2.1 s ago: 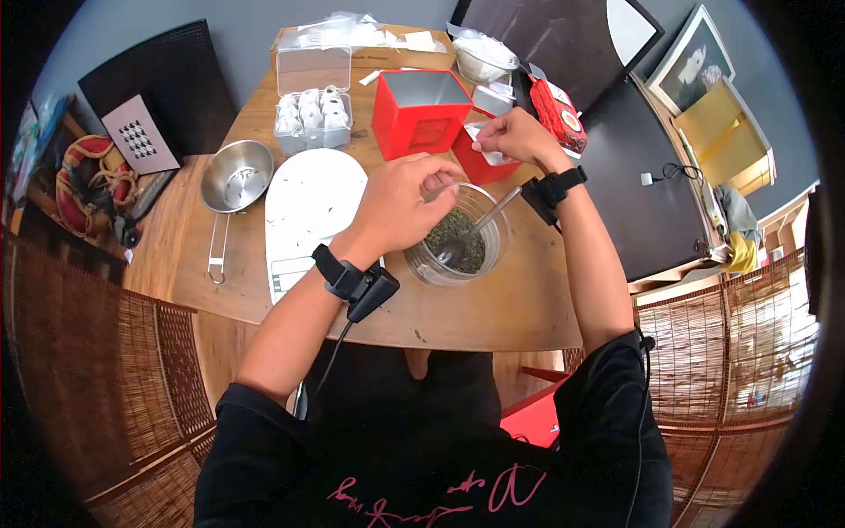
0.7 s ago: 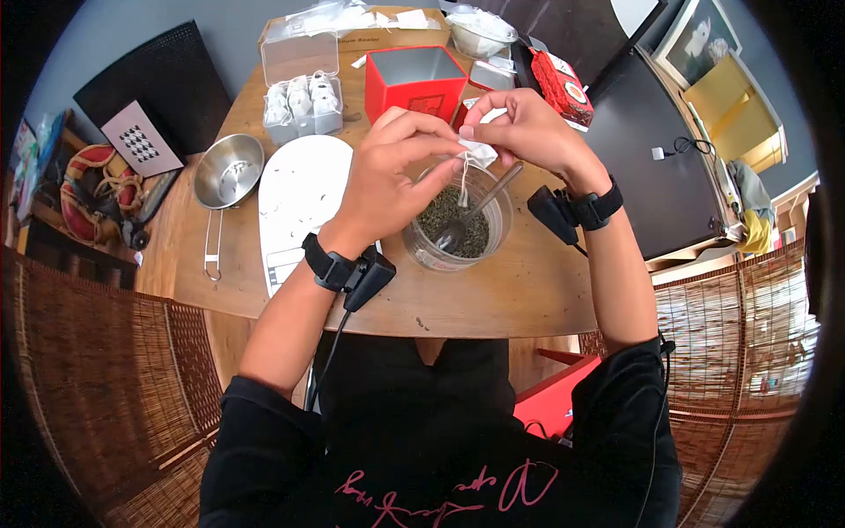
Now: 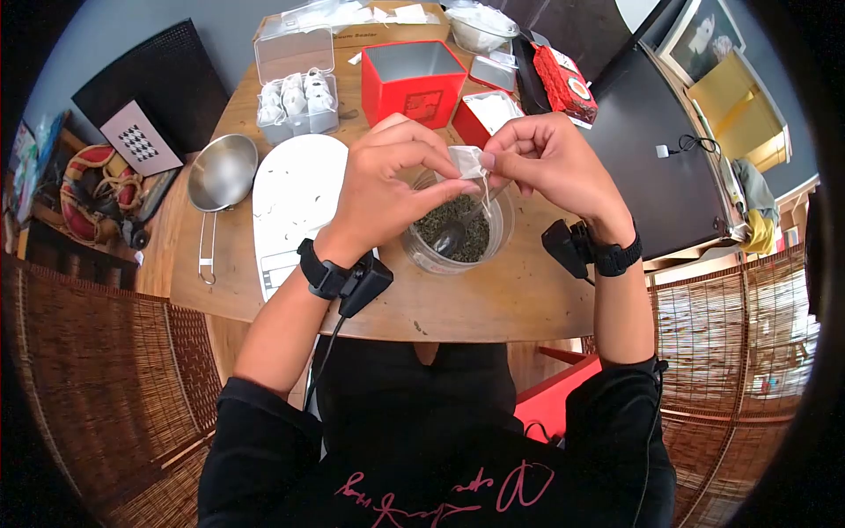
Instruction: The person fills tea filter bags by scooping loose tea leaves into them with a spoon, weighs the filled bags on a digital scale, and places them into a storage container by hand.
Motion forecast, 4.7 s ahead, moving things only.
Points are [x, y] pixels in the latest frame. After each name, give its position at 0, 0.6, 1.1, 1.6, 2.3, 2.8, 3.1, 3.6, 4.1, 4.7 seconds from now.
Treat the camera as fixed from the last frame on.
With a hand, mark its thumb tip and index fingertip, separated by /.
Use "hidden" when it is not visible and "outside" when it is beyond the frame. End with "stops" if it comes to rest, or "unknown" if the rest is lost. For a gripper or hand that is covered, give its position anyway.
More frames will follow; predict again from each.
left hand: [462, 185]/[452, 172] [454, 177]/[443, 172] [470, 201]/[473, 138] [469, 193]/[465, 137] [463, 192]/[463, 146] [464, 203]/[461, 149] [460, 197]/[455, 145] [462, 195]/[453, 149] [458, 190]/[452, 154] [457, 184]/[455, 162]
right hand: [486, 158]/[483, 166] [482, 169]/[486, 178] [495, 167]/[491, 169] [480, 149]/[482, 155] [486, 155]/[501, 164] [486, 161]/[495, 170] [484, 158]/[494, 169] [492, 153]/[502, 164] [489, 151]/[508, 167] [505, 144]/[520, 137]

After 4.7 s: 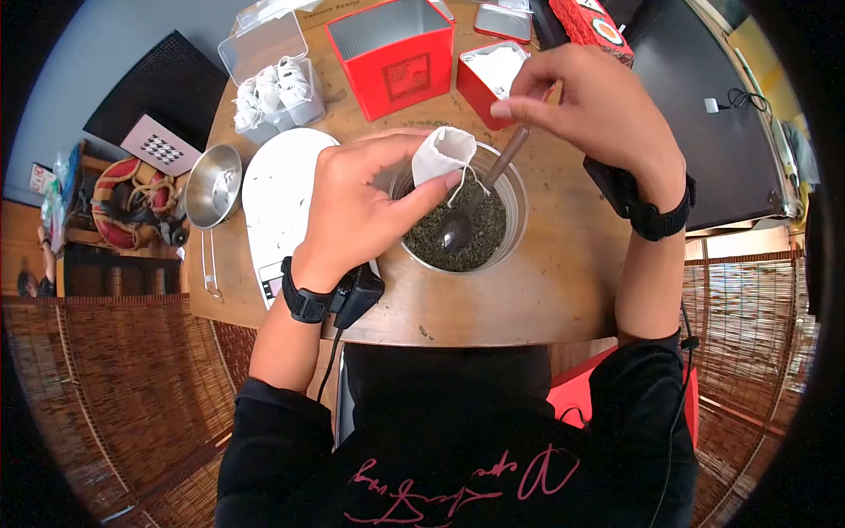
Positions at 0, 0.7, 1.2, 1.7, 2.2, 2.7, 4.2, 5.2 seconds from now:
white drawstring tea filter bag: [442, 157] [425, 138] [427, 137] [430, 137] [422, 134] [432, 155] [438, 180] [454, 211]
metal spoon: [486, 182] [473, 140] [474, 171] [477, 170] [481, 165] [509, 156] [512, 114] [513, 142]
left hand: [444, 175]/[438, 147] [435, 158]/[428, 136] [434, 163]/[432, 130] [434, 160]/[429, 134] [437, 159]/[429, 128] [444, 181]/[442, 147] [459, 209]/[450, 157] [430, 192]/[436, 186]
right hand: [509, 112]/[530, 100] [501, 150]/[507, 135] [493, 152]/[496, 147] [483, 148]/[487, 151] [492, 120]/[500, 128] [524, 100]/[528, 112] [560, 58]/[552, 62] [529, 79]/[540, 87]

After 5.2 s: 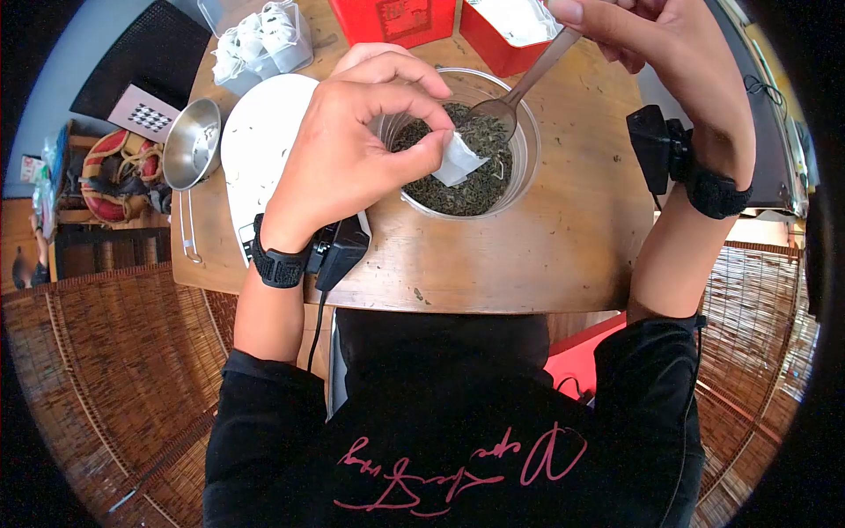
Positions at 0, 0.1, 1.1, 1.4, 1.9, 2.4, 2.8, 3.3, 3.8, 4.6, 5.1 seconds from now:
white drawstring tea filter bag: [457, 158] [456, 157] [450, 145] [452, 140] [454, 136] [448, 135] [444, 129] [438, 111] [443, 115] [443, 134] [441, 141]
metal spoon: [531, 78] [535, 75] [515, 68] [521, 66] [505, 63] [500, 67] [499, 52] [492, 101] [474, 123] [514, 54] [499, 57]
left hand: [429, 136]/[436, 129] [428, 136]/[435, 128] [419, 136]/[423, 120] [419, 131]/[419, 118] [420, 125]/[422, 107] [415, 135]/[442, 111] [414, 129]/[425, 113] [413, 106]/[422, 90] [415, 115]/[424, 102] [410, 128]/[427, 114] [411, 132]/[424, 120]
right hand: [552, 9]/[565, 20] [562, 5]/[571, 16] outside/[548, 3] outside/[571, 9] [521, 7]/[537, 18] [516, 8]/[528, 21] outside [505, 40]/[513, 58] [474, 66]/[470, 82] outside outside

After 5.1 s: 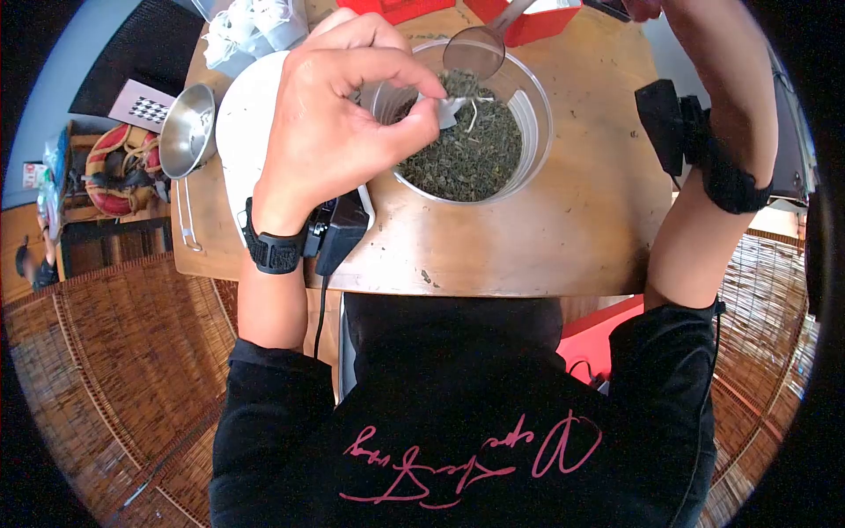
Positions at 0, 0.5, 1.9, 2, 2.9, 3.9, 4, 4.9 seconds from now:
white drawstring tea filter bag: [446, 111] [450, 101] [450, 87] [450, 90] [450, 102] [450, 87] [453, 95] [449, 100]
metal spoon: [508, 16] [512, 13] [482, 93] [489, 83] outside [506, 103] [495, 110] [528, 2]
right hand: outside outside [480, 27]/[479, 52] [482, 11]/[486, 37] outside [481, 39]/[501, 28] [471, 71]/[493, 72] outside

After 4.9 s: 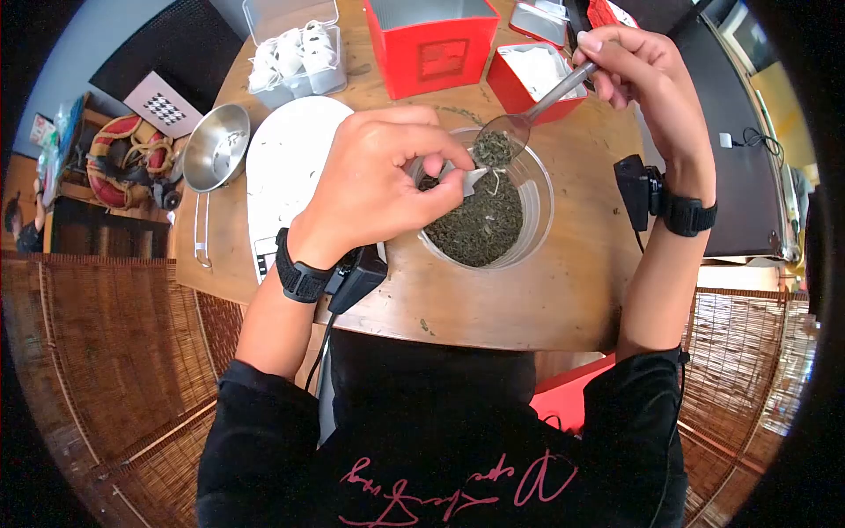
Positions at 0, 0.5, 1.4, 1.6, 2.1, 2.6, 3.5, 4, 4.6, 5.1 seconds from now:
metal spoon: [547, 100] [535, 112] [516, 173] [526, 191] [528, 145] [541, 114] [512, 186] [506, 184] [525, 115] [530, 128]
right hand: [587, 39]/[582, 63] [582, 56]/[575, 71] [526, 139]/[557, 158] [538, 158]/[558, 187] [562, 77]/[552, 97] [590, 53]/[578, 73] [534, 153]/[568, 179] [522, 108]/[515, 127] [586, 43]/[573, 61] [557, 71]/[550, 77]

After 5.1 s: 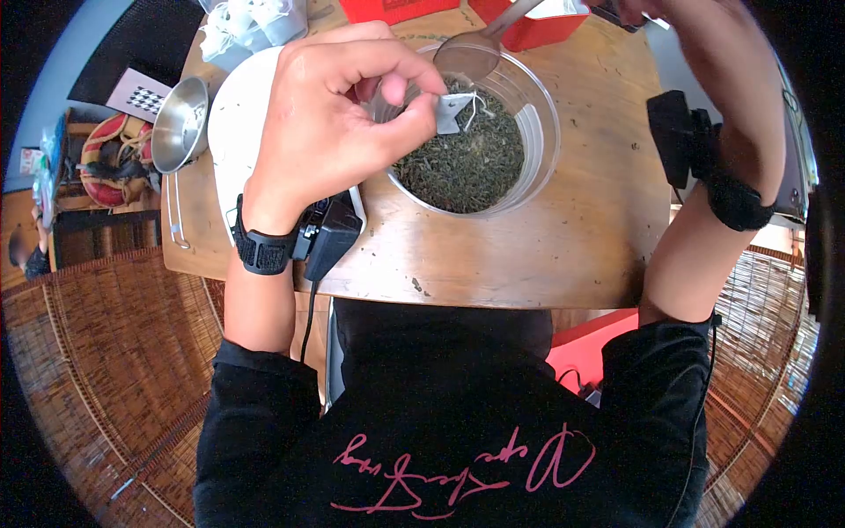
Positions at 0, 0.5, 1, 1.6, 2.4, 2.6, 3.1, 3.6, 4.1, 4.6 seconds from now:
metal spoon: [508, 18] [512, 23] [524, 13] [529, 47] [484, 128] [486, 111] [550, 33] outside [538, 3] outside
right hand: outside outside [698, 21]/[683, 16] outside [480, 76]/[485, 87] [478, 63]/[480, 86] outside outside outside outside

